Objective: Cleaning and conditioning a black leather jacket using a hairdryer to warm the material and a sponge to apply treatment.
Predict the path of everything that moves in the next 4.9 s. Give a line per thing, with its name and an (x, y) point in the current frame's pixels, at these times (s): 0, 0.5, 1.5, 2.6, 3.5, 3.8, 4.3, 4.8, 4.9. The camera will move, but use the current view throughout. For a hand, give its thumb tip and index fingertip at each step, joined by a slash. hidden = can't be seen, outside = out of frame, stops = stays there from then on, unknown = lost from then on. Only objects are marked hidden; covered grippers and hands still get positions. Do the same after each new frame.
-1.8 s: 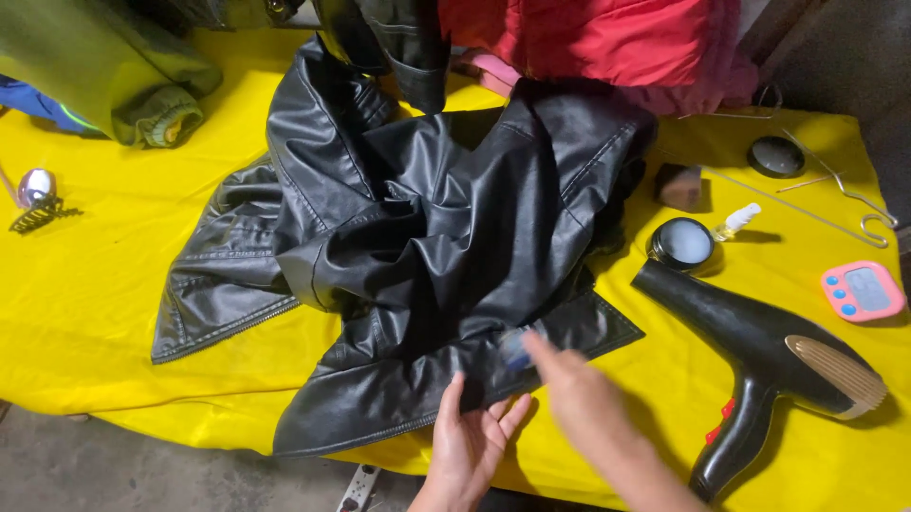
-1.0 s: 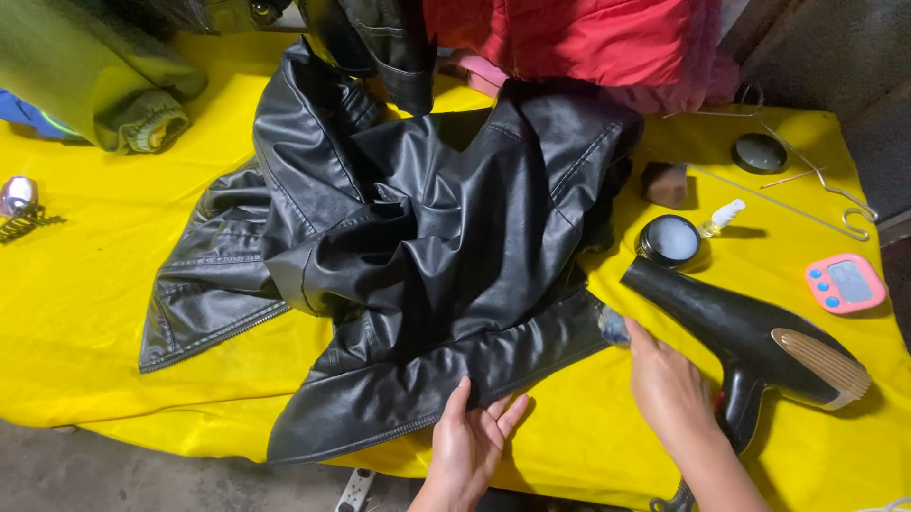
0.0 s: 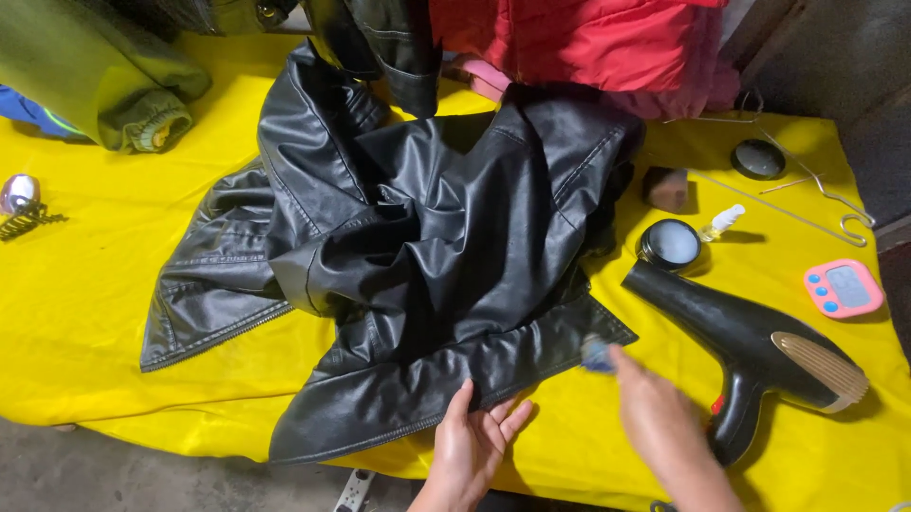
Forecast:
wooden-handled brush with blue-gray head: (606, 363) (488, 383) (522, 370) (668, 374) (660, 373) stops
small spray bottle with white nozzle: (722, 223) (722, 223) (722, 223) (722, 223) (719, 217) (703, 230) (596, 341) (550, 346) (530, 358)
left hand: (469, 378)/(482, 362) (457, 381)/(495, 369) (443, 383)/(465, 366) (438, 376)/(450, 370) (443, 381)/(455, 377) (447, 380)/(457, 375) (450, 386)/(464, 368) stops
right hand: (630, 393)/(615, 349) (505, 410)/(481, 366) (545, 379)/(529, 354) (651, 373)/(679, 348) (710, 217)/(724, 215) (711, 223)/(704, 197) (595, 333)/(570, 308) (538, 355)/(529, 318) (517, 371)/(509, 334)

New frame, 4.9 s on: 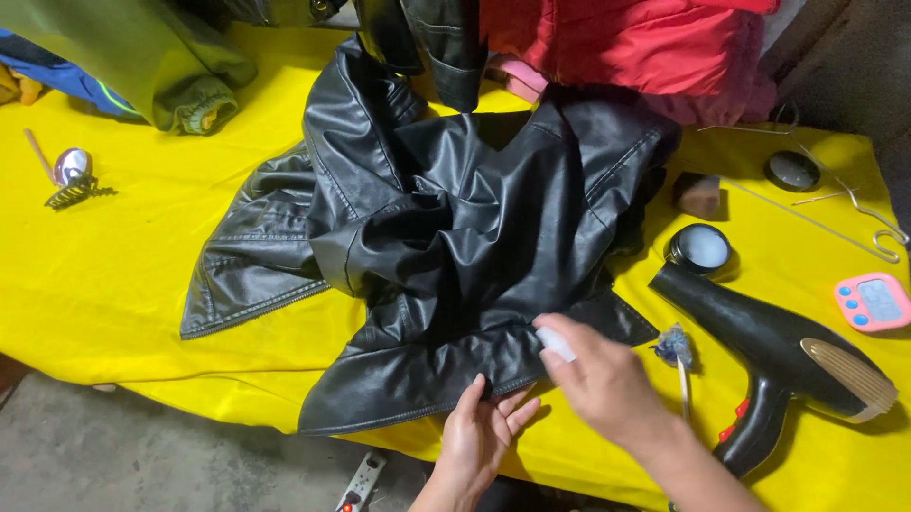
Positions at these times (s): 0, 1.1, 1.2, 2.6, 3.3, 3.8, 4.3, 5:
black leather jacket: (460, 240) (449, 249) (450, 251) (449, 257) (451, 255) stops
small spray bottle with white nozzle: (559, 347) (610, 328) (607, 327) (761, 227) stops
black and gold hairdryer: (779, 351) (779, 351) (779, 351) (779, 351) (789, 345) (761, 351) (768, 357) (748, 352)
right hand: (546, 359)/(539, 324) (604, 331)/(610, 317) (599, 331)/(596, 304) (813, 325)/(840, 314) (750, 389)/(757, 392) (739, 427)/(724, 441) (731, 428)/(746, 426) (715, 430)/(722, 427)

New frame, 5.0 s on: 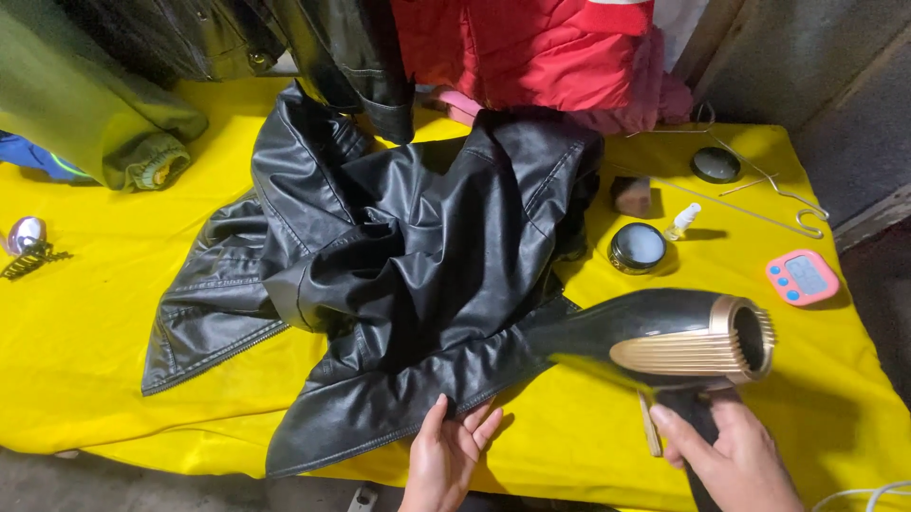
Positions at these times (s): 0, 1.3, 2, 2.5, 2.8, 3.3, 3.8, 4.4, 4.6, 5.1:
wooden-handled brush with blue-gray head: (646, 412) (646, 412) (646, 412) (646, 412) (619, 331) (666, 222) (625, 242) (478, 320) (421, 370) (413, 376)
black and gold hairdryer: (663, 338) (806, 338) (735, 329) stops
left hand: (441, 391)/(441, 381) (441, 388)/(445, 380) (442, 390)/(447, 380) (440, 386)/(449, 379) (441, 389)/(448, 377) (440, 392)/(447, 380) (439, 385)/(449, 374) (411, 402)/(426, 389) (413, 397)/(440, 376) (418, 395)/(447, 373)
right hand: (663, 417)/(672, 413) (835, 399)/(794, 390) (761, 372)/(719, 380) (673, 377)/(687, 356) (622, 360)/(630, 333) (675, 242)/(676, 225) (655, 251)/(644, 241) (539, 327)/(531, 310) (456, 381)/(448, 355) (434, 389)/(425, 374)

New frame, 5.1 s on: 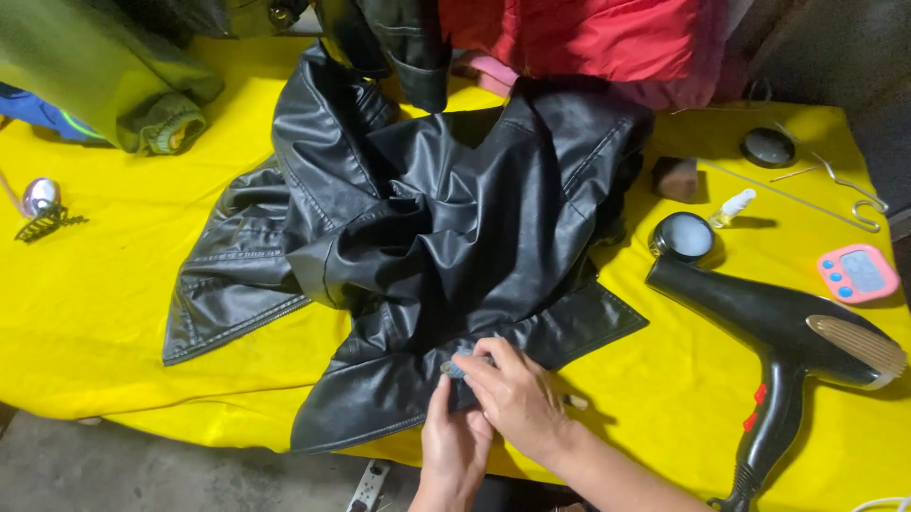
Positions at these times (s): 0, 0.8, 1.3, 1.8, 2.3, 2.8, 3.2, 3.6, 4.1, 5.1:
wooden-handled brush with blue-gray head: (470, 368) (551, 316) (520, 326) (563, 335) (578, 334) (529, 333) (534, 312) (554, 301) (539, 309) (580, 294)
left hand: (446, 377)/(476, 356) (440, 377)/(458, 358) (441, 378)/(463, 355) (545, 378)/(561, 383) (501, 312)/(475, 265) (484, 286)/(493, 281) (507, 300)/(495, 260) (530, 303)/(512, 267) (516, 294)/(515, 284) (507, 255)/(510, 245)
right hand: (465, 373)/(456, 357) (552, 321)/(545, 302) (520, 313)/(526, 336) (570, 347)/(562, 321) (576, 339)/(574, 316) (532, 345)/(525, 321) (541, 324)/(536, 298) (558, 312)/(553, 286) (546, 320)/(538, 298) (577, 286)/(592, 299)

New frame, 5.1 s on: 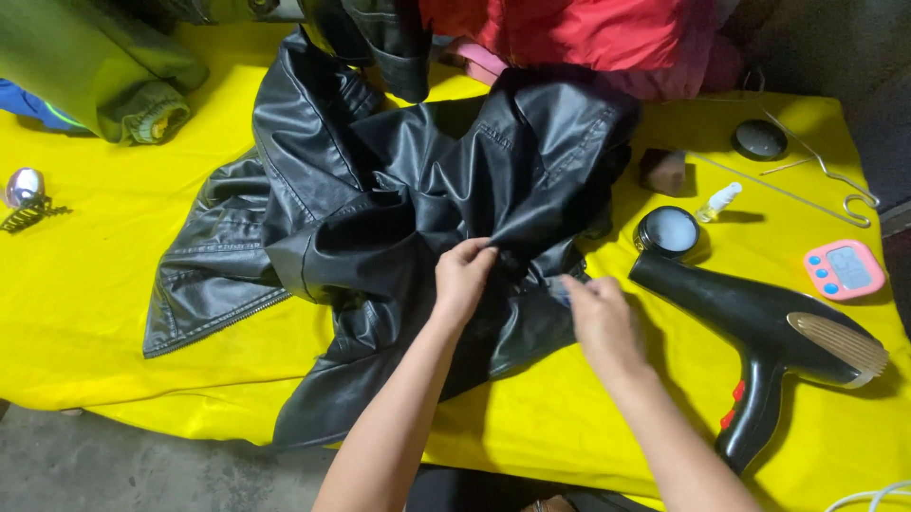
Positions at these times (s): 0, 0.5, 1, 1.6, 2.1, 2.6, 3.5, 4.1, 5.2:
wooden-handled brush with blue-gray head: (564, 292) (575, 316) (597, 312) (554, 291) (536, 290) (511, 288) (576, 301) (513, 300) (600, 320)
left hand: (492, 251)/(495, 241) (478, 241)/(474, 205) (533, 249)/(531, 237) (499, 198)/(499, 193) (488, 181)/(488, 175) (486, 188)/(483, 182) (486, 313)/(471, 297) (460, 281)/(465, 279) (499, 377)/(509, 353)
right hand: (559, 284)/(576, 297) (578, 319)/(582, 305) (603, 323)/(599, 296) (563, 295)/(554, 270) (548, 295)/(538, 270) (523, 293)/(509, 270) (590, 311)/(582, 289) (534, 307)/(520, 281) (608, 332)/(613, 305)

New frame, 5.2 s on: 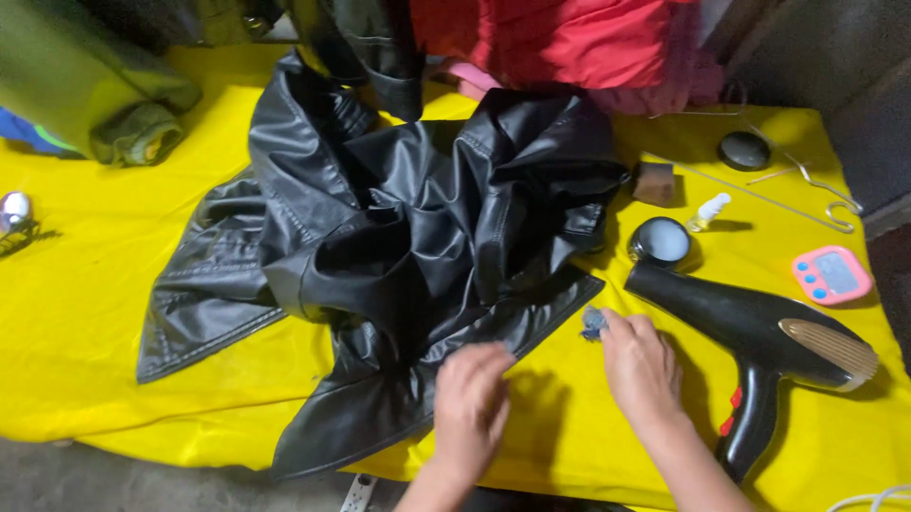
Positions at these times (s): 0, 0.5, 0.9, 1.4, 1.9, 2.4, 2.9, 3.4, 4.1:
wooden-handled brush with blue-gray head: (598, 326) (627, 364) stops
small spray bottle with white nozzle: (707, 213) (707, 213) (717, 202) (590, 281) (546, 259) (565, 268) (570, 305) (602, 292) (548, 325)
left hand: (501, 385)/(511, 360) (482, 402)/(479, 387) (463, 325)/(464, 320) (444, 271)/(471, 272) (476, 277)/(484, 269) (475, 280)/(493, 274) (505, 290)/(517, 279) (506, 315)/(538, 304) (480, 309)/(514, 295)
right hand: (605, 337)/(609, 311) (707, 214)/(754, 199) (720, 197)/(738, 204) (591, 267)/(571, 237) (552, 259)/(528, 229) (549, 265)/(541, 236) (558, 302)/(549, 286) (593, 299)/(586, 275) (548, 334)/(543, 319)

